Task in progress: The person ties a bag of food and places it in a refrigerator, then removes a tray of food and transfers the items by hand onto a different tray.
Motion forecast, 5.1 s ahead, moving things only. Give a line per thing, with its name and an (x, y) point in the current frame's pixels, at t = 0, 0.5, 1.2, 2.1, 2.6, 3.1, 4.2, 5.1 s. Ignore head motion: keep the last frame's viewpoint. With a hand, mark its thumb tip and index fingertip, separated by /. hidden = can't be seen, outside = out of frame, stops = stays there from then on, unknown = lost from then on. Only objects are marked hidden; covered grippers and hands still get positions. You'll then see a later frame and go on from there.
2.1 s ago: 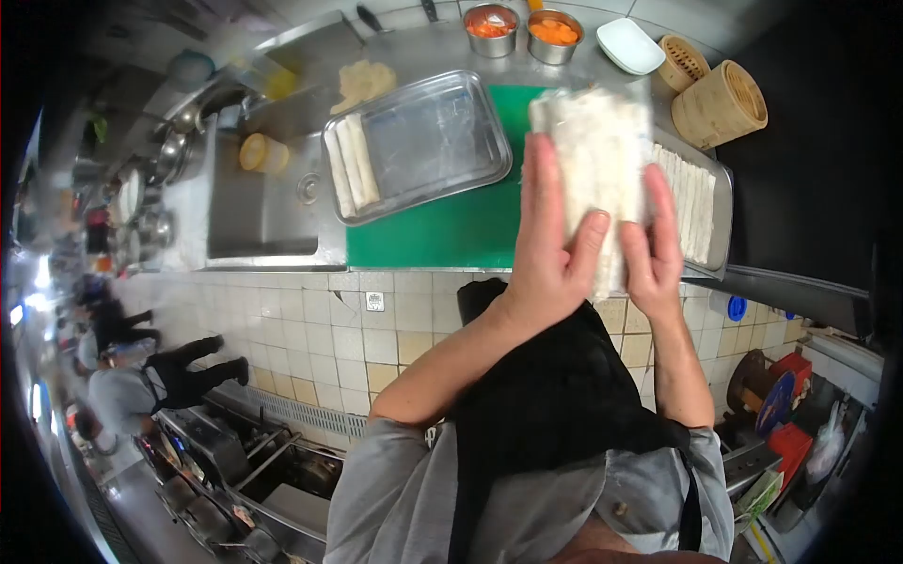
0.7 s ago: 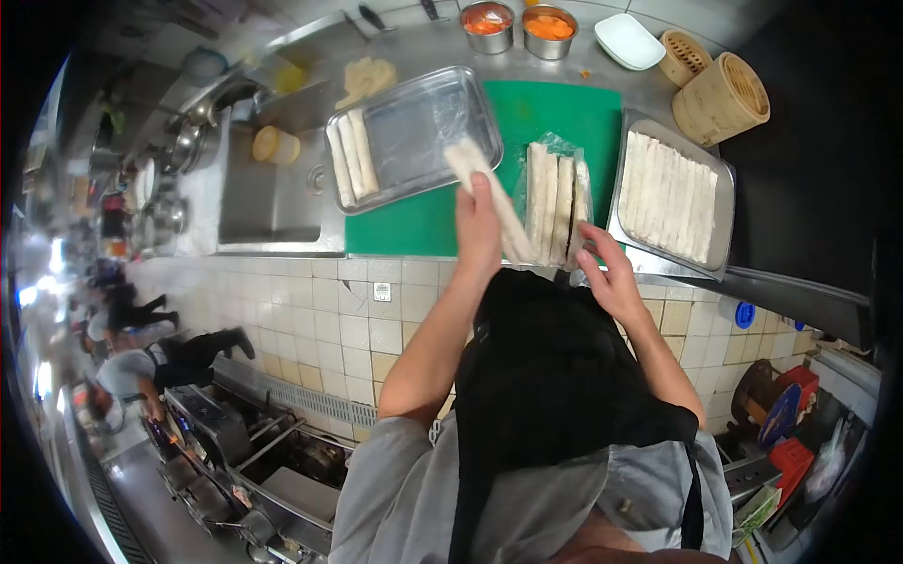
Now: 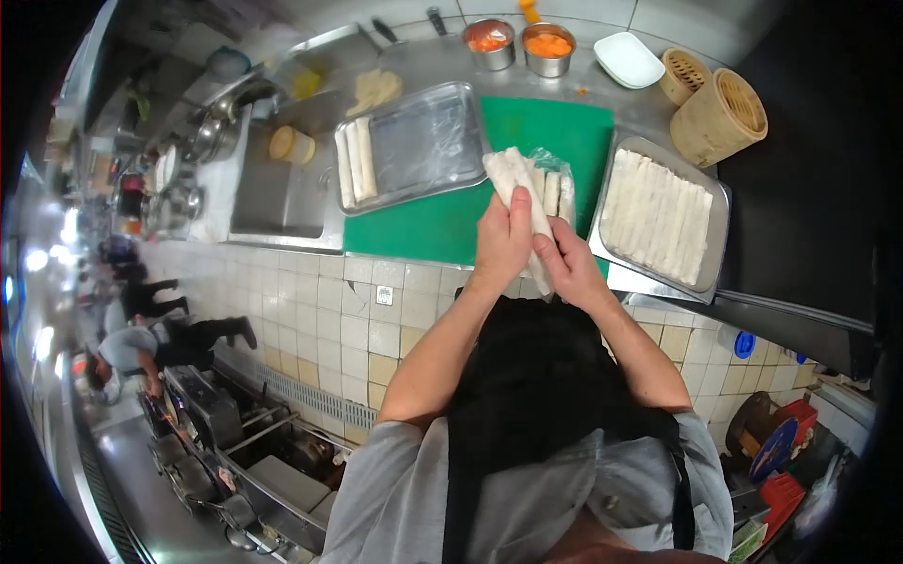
bunch of white spring rolls: (521, 214) (429, 221) (443, 259) (425, 234) (417, 149) (401, 160) (385, 155) (385, 155)
pair of white spring rolls: (526, 205) (526, 205) (526, 205) (526, 205) (526, 205) (526, 205) (524, 211) (495, 204)
left hand: (519, 191)/(521, 187) (424, 219)/(425, 198) (421, 279)/(429, 245) (391, 233)/(397, 221) (368, 152)/(360, 144) (343, 199)/(332, 174) (522, 239)/(509, 213) (493, 227)/(490, 209)
right hand: (538, 241)/(533, 225) (478, 249)/(482, 231) (523, 290)/(523, 274) (390, 232)/(392, 217) (381, 152)/(395, 141) (383, 155)/(388, 137) (545, 249)/(569, 230) (562, 256)/(578, 233)

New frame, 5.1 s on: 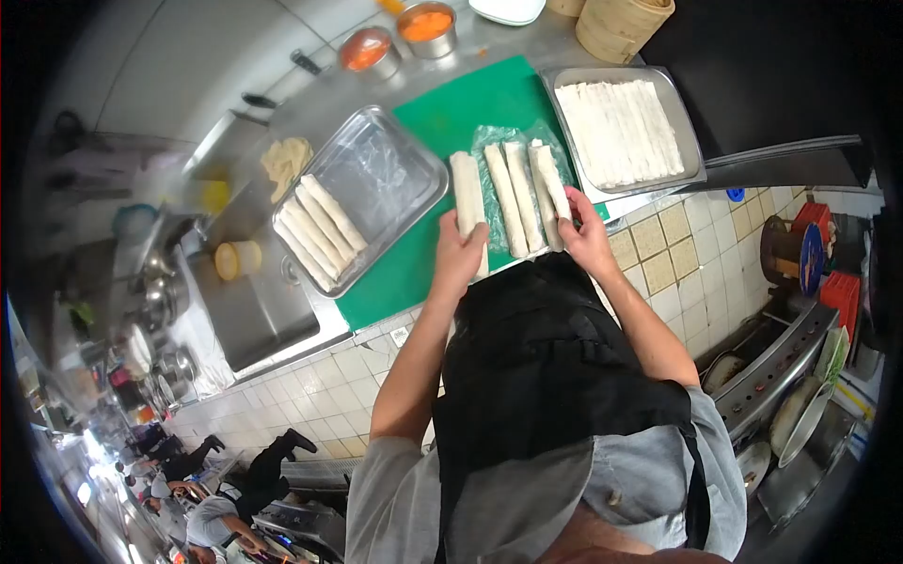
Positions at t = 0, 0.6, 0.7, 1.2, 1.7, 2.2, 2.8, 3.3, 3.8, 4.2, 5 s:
pair of white spring rolls: (550, 183) (543, 181) (549, 177) (398, 177) (347, 185) (336, 198) (345, 194) stops
pair of white spring rolls: (514, 199) (514, 199) (514, 199) (514, 199) (514, 199) (514, 199) (514, 199) (514, 199) (507, 195) (498, 185) (515, 187)
left hand: (484, 229)/(468, 213) (482, 221)/(462, 194) (467, 225)/(450, 199) (405, 258)/(390, 238) (319, 309)/(306, 303) (318, 285)/(303, 277) (319, 286)/(304, 277) (320, 285)/(305, 275) (463, 241)/(456, 218) (481, 242)/(467, 213) (354, 304)/(337, 287)
right hand: (561, 219)/(563, 188) (540, 215)/(549, 169) (545, 213)/(556, 170) (398, 213)/(386, 166) (344, 179)/(335, 159) (335, 213)/(324, 189) (342, 197)/(334, 179) (359, 206)/(347, 188) (508, 215)/(521, 177) (505, 223)/(506, 167) (523, 215)/(529, 158)

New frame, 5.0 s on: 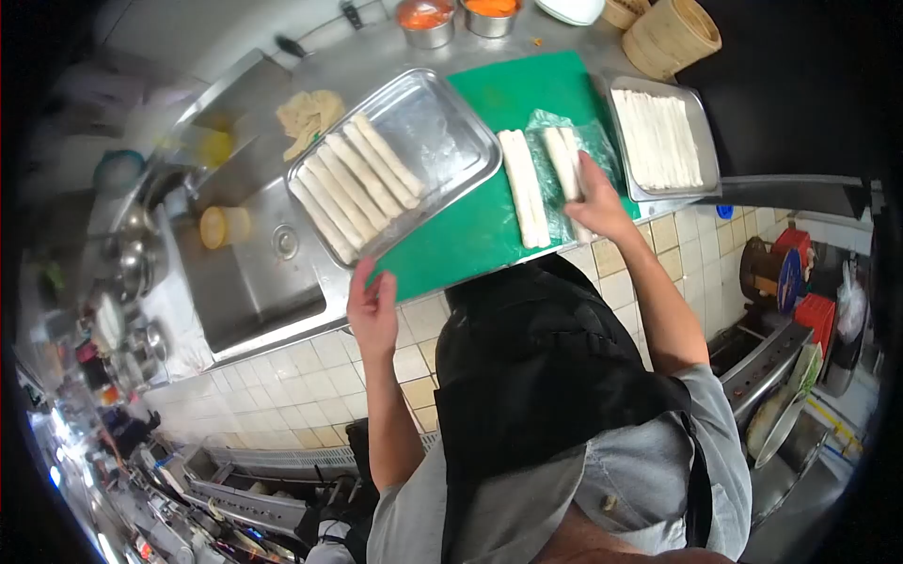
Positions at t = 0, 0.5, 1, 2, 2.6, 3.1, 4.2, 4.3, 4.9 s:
pair of white spring rolls: (567, 175) (427, 131) (415, 139) stops
pair of white spring rolls: (525, 188) (525, 188) (525, 188) (528, 174) (541, 180) (527, 190) (435, 323) (444, 334) (585, 153)
clear plastic wrap: (576, 166) (576, 166) (576, 166) (576, 166) (576, 166) (570, 169) (629, 251) (622, 245) hidden
left hand: (392, 277)/(370, 257) (353, 312)/(335, 301) (341, 341)/(327, 332) (477, 265)/(468, 242) (567, 200)/(522, 164) (544, 213)/(507, 168) (457, 339)/(419, 276) (467, 345)/(423, 286) (607, 212)/(601, 141)
right hand: (574, 203)/(585, 149) (438, 157)/(430, 100) (431, 143)/(420, 119) (544, 215)/(547, 162) (569, 225)/(573, 185) (572, 206)/(590, 172) (632, 266)/(629, 256) (626, 247)/(625, 233) (638, 254)/(642, 243)

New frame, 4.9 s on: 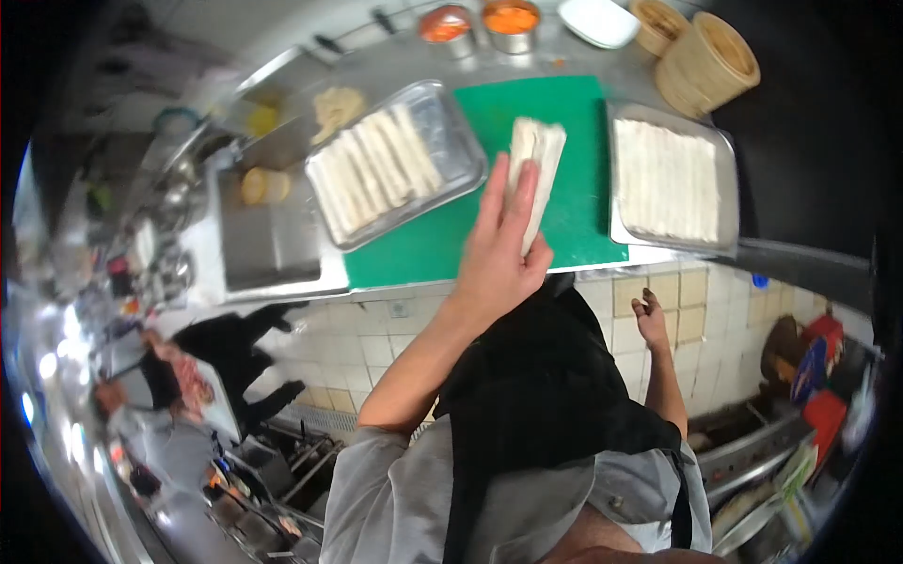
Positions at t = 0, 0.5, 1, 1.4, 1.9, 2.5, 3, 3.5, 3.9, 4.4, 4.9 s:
pair of white spring rolls: (532, 180) (565, 195) (586, 144) (552, 198) (543, 198) (534, 203) (477, 155) (456, 125) (446, 130) (439, 130) (435, 127)
left hand: (534, 245)/(527, 169) (567, 230)/(555, 178) (580, 199)/(555, 135) (544, 236)/(544, 194) (554, 215)/(533, 202) (517, 182)/(532, 208) (433, 147)/(449, 133) (383, 165)/(357, 139) (422, 179)/(420, 143) (438, 171)/(432, 131) (478, 143)/(473, 119)
right hand: (634, 302)/(644, 291) (635, 346)/(643, 337) (624, 322)/(627, 306) (627, 331)/(631, 317) (628, 307)/(628, 289) (539, 226)/(536, 205) (457, 186)/(472, 149) (441, 135)/(452, 114) (441, 145)/(439, 120) (448, 142)/(446, 122) (657, 235)/(663, 224)

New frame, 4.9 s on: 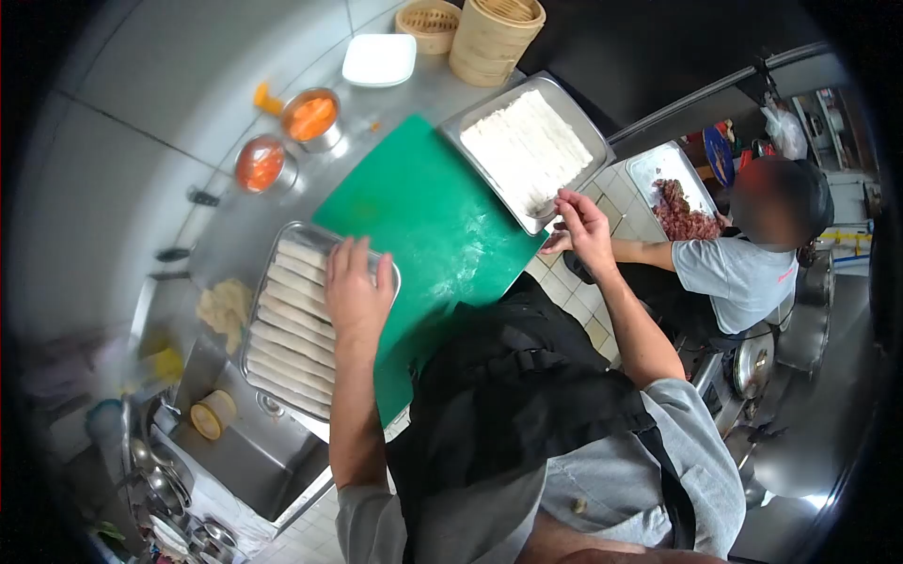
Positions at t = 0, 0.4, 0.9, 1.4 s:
left hand: (384, 257)/(362, 239) (517, 159)/(504, 133) (538, 144)/(498, 117) (508, 174)/(483, 169)
right hand: (562, 205)/(558, 192) (601, 188)/(606, 174) (605, 180)/(594, 178) (581, 192)/(578, 189)

